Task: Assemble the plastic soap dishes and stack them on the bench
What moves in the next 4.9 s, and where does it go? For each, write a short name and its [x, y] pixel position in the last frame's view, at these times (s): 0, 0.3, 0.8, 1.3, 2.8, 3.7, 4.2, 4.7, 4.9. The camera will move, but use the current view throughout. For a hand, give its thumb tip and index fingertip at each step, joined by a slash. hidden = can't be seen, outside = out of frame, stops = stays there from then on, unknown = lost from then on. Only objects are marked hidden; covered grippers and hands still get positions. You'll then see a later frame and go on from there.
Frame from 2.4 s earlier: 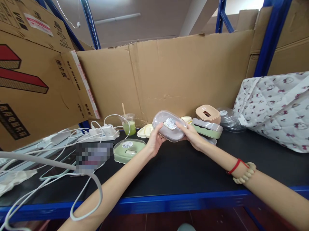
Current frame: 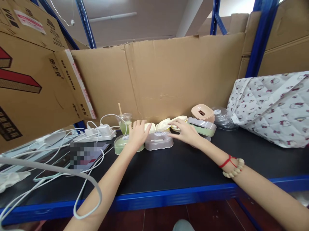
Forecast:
lilac slotted soap dish tray: [201, 123] [199, 123] [188, 111] [148, 117] [144, 118] [146, 122] [144, 121] [151, 124] [155, 126]
cream soap dish insert: [165, 124] [165, 124] [165, 124] [165, 124] [152, 110] [146, 121] [143, 120] [151, 122] [155, 124]
left hand: [149, 126]/[147, 124] [159, 132]/[161, 133] [163, 129]/[162, 126] [146, 114]/[151, 121] [143, 116]/[148, 116] [142, 115]/[146, 117] [137, 119]/[139, 119] [143, 119]/[147, 121] [146, 118]/[152, 119]
right hand: [169, 134]/[167, 125] [192, 123]/[189, 118] [186, 114]/[184, 107] [173, 125]/[171, 118] [167, 127]/[159, 129] [161, 119]/[160, 117] [220, 113]/[217, 106] unknown

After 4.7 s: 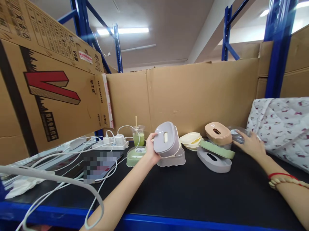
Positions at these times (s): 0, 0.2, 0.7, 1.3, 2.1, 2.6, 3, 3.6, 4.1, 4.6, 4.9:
lilac slotted soap dish tray: [166, 139] [169, 141] [175, 142] [177, 142] [177, 157] [175, 172] [176, 178] stops
cream soap dish insert: [166, 137] [169, 139] [175, 140] [176, 140] [176, 157] [174, 168] [172, 177] [172, 177] hidden hidden hidden
clear lid with round sticker: [239, 133] [239, 134] [189, 123] [179, 142] [178, 156] [174, 169] [175, 172] stops
left hand: [157, 133]/[161, 135] [161, 132]/[165, 134] [168, 131]/[171, 133] [175, 138]/[170, 132] [173, 132]/[176, 138] [179, 152]/[181, 151] [181, 153]/[180, 148] [159, 153]/[162, 157] [165, 174]/[164, 171] [163, 172]/[161, 165] [162, 170]/[160, 163]

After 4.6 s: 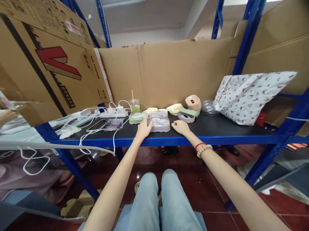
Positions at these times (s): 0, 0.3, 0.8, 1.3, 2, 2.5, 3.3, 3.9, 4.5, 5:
lilac slotted soap dish tray: [160, 124] [160, 124] [160, 124] [160, 124] [160, 124] [160, 124] [160, 124] [160, 124] [154, 125] [137, 126]
clear lid with round sticker: [160, 123] [160, 123] [160, 123] [160, 123] [160, 123] [160, 123] [160, 123] [160, 123] [154, 123] [136, 124]
left hand: [152, 121]/[151, 119] [152, 121]/[151, 119] [151, 122]/[150, 119] [151, 121]/[150, 119] [151, 120]/[150, 119] [150, 121]/[150, 121] [150, 121]/[149, 121] [149, 121]/[148, 122] [153, 121]/[150, 121] [143, 121]/[140, 119]

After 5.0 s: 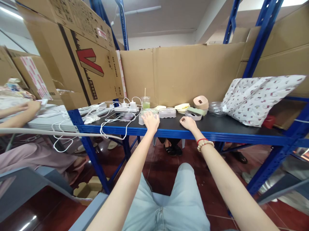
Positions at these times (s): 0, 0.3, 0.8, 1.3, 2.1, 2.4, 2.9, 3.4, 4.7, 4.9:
peach slotted soap dish tray: [201, 101] [201, 101] [201, 101] [201, 101] [201, 101] [201, 101] [199, 99] [199, 100] [161, 96] [160, 97]
cream soap dish insert: [182, 107] [182, 107] [182, 107] [182, 107] [182, 107] [182, 107] [182, 107] [182, 107] [183, 105] [181, 100]
left hand: [154, 114]/[151, 113] [154, 115]/[149, 112] [158, 118]/[161, 116] [156, 119]/[158, 120] [159, 120]/[162, 122] [161, 122]/[163, 124] [161, 115]/[164, 118] [164, 98]/[167, 101] [155, 93]/[160, 96] [156, 91]/[161, 96]
right hand: [181, 122]/[179, 123] [181, 121]/[179, 123] [181, 122]/[179, 123] [181, 121]/[179, 123] [181, 121]/[179, 122] [181, 122]/[178, 123] [202, 103]/[201, 102] [192, 103]/[202, 97] [178, 109]/[176, 110] [177, 104]/[176, 106]

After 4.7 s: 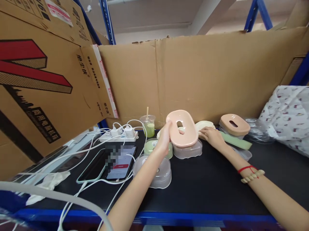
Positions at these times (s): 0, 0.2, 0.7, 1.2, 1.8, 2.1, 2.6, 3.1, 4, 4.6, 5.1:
peach slotted soap dish tray: [182, 128] [181, 129] [176, 127] [185, 135] [190, 135] [188, 135] [186, 138] [192, 142] [191, 133] stops
cream soap dish insert: [205, 126] [204, 120] [184, 122] [181, 134] [183, 134] [182, 134] [182, 137] [188, 140] [186, 134] stops
clear lid with round sticker: [256, 127] [256, 127] [256, 127] [256, 127] [256, 127] [258, 126] [255, 126] [253, 125] [186, 131] stops
left hand: [170, 121]/[180, 126] [171, 118]/[180, 125] [167, 118]/[168, 119] [180, 123]/[179, 126] [183, 123]/[178, 128] [182, 122]/[176, 125] [177, 130]/[179, 131] [182, 134]/[187, 134] [184, 125]/[187, 126] [185, 128]/[184, 125] [184, 128]/[183, 126]
right hand: [199, 133]/[196, 134] [201, 129]/[198, 131] [194, 138]/[186, 140] [189, 138]/[183, 130] [210, 122]/[207, 120] [258, 130]/[262, 123] unknown

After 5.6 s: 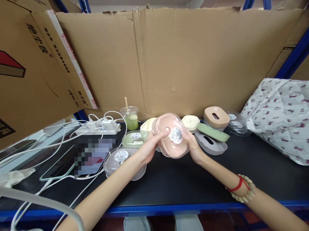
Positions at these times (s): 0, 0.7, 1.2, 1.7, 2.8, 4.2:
peach slotted soap dish tray: [171, 135] [170, 135] [178, 160] [172, 157] [173, 164] [167, 163]
cream soap dish insert: [170, 134] [174, 145] [177, 154] hidden [174, 161] [167, 161]
clear lid with round sticker: [173, 135] [171, 136] [178, 161] [172, 154] [173, 159] [167, 157]
left hand: [171, 130]/[169, 123] [171, 128]/[165, 119] [183, 139]/[182, 138] [175, 139]/[165, 130] [187, 172]/[188, 145] [170, 132]/[171, 134]
right hand: [180, 130]/[171, 125] [172, 142]/[176, 123] [183, 137]/[174, 123] [175, 133]/[166, 134] [180, 146]/[178, 153] [216, 125]/[210, 121]

